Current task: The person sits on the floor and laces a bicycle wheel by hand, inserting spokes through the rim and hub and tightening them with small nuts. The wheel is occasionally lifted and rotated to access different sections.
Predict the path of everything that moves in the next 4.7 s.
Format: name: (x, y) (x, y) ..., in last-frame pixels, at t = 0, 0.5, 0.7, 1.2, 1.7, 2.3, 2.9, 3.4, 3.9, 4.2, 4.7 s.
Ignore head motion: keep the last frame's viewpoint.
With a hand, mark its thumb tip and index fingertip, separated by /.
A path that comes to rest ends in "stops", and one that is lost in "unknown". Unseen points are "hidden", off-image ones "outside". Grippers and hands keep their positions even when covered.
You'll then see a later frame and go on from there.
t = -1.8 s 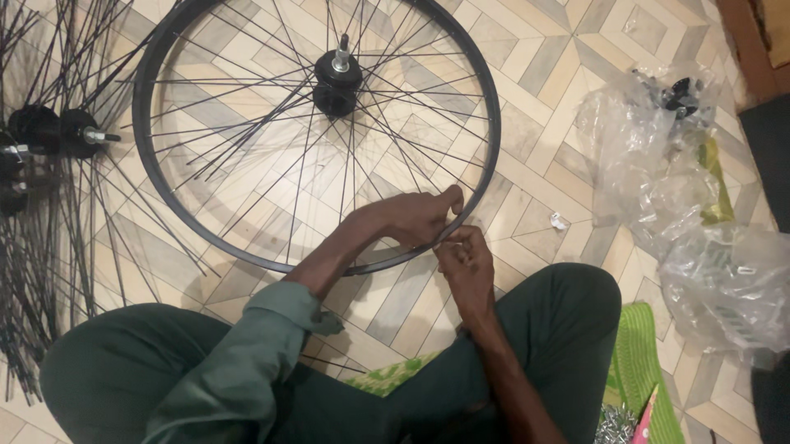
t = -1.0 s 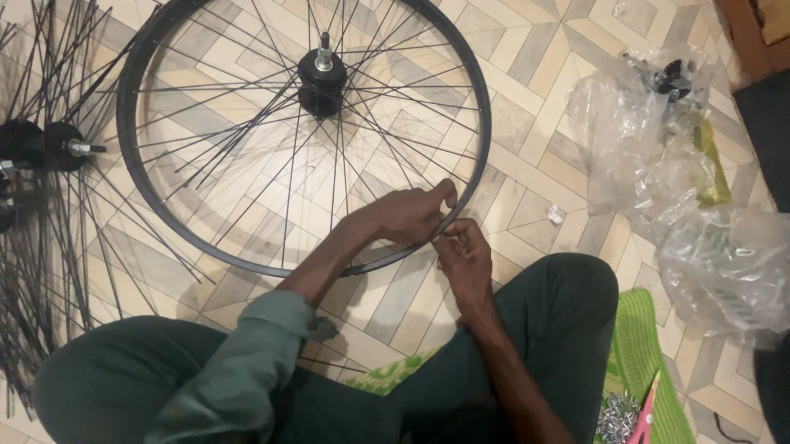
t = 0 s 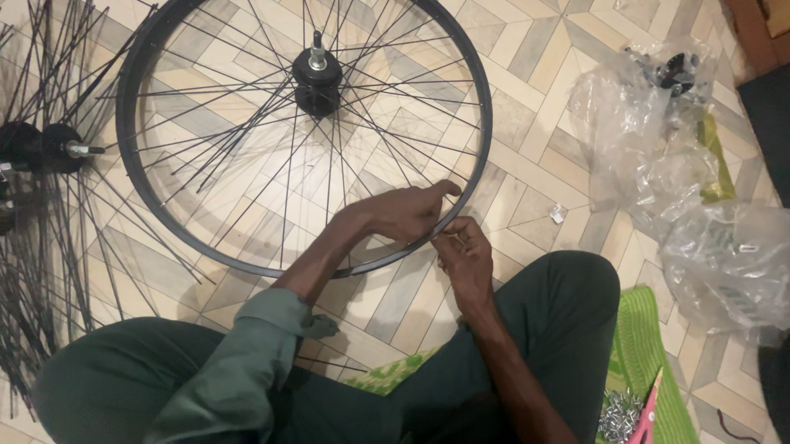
black spoked bicycle wheel: (314, 94) (322, 100) (325, 103) stops
left hand: (436, 222)/(453, 188) (449, 224)/(471, 192) (456, 226)/(480, 190) (459, 218)/(481, 182) (459, 219)/(472, 184) (461, 219)/(472, 186) (412, 161)/(430, 135) (290, 113)/(293, 97) (346, 140)/(344, 131) (335, 137)/(335, 128) (401, 147)/(396, 132)
right hand: (435, 235)/(442, 235) (457, 239)/(462, 234) (462, 235)/(465, 234) (460, 237)/(469, 230) (458, 238)/(469, 233) (459, 238)/(469, 233) (460, 231)/(464, 232) (460, 220)/(470, 219) (457, 221)/(457, 208) (456, 219)/(461, 198) (462, 217)/(463, 195)

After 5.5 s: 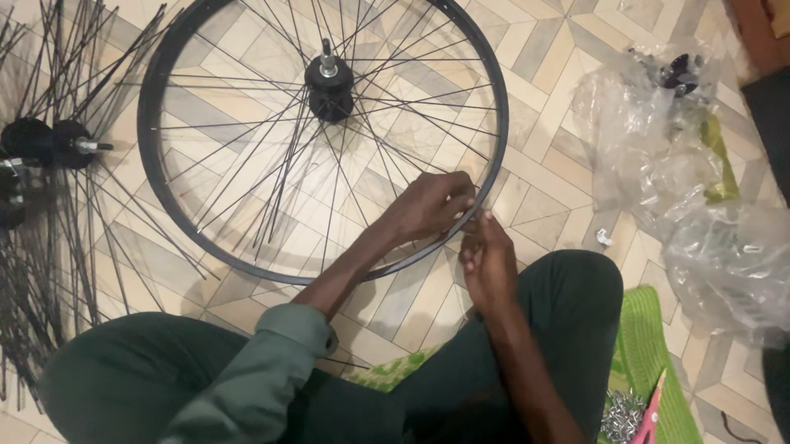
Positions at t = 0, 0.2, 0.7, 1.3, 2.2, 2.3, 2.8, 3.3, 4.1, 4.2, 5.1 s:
left hand: (470, 202)/(467, 200) (462, 200)/(468, 196) (464, 204)/(468, 197) (459, 198)/(469, 195) (461, 206)/(467, 197) (461, 206)/(466, 197) (459, 205)/(462, 200) (465, 222)/(470, 195) (460, 209)/(472, 183) (454, 215)/(472, 181) (455, 216)/(471, 187)
right hand: (491, 219)/(472, 214) (483, 238)/(472, 228) (482, 232)/(481, 221) (486, 230)/(487, 221) (470, 225)/(475, 222) (470, 225)/(476, 220) (471, 225)/(475, 217) (463, 230)/(471, 217) (613, 405)/(617, 407) (605, 405)/(609, 408) (674, 376)/(668, 380)

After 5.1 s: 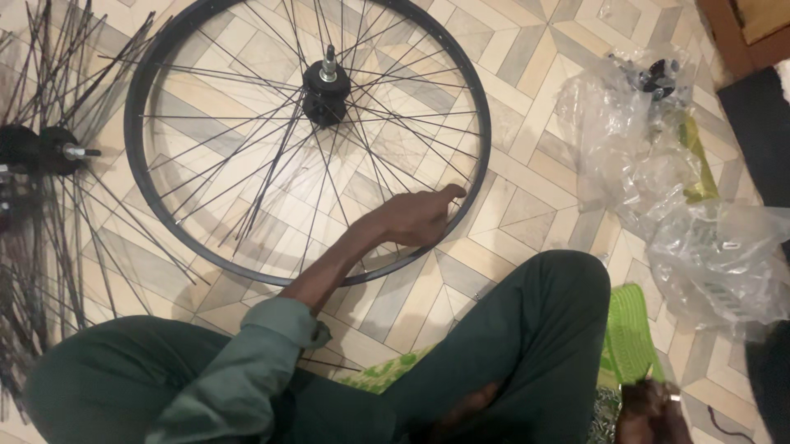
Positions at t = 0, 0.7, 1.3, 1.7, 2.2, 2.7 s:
handful of small silver spoke nuts: (669, 396) (486, 264) (452, 271) (462, 260) (476, 246) (481, 243)
left hand: (443, 217)/(459, 189) (442, 224)/(461, 188) (439, 201)/(440, 198) (445, 209)/(453, 197) (442, 212)/(451, 203) (445, 215)/(450, 208)
right hand: (660, 371)/(655, 375) (492, 251)/(486, 240) (446, 247)/(438, 247) (468, 232)/(465, 222) (450, 235)/(456, 233) (454, 233)/(459, 231)

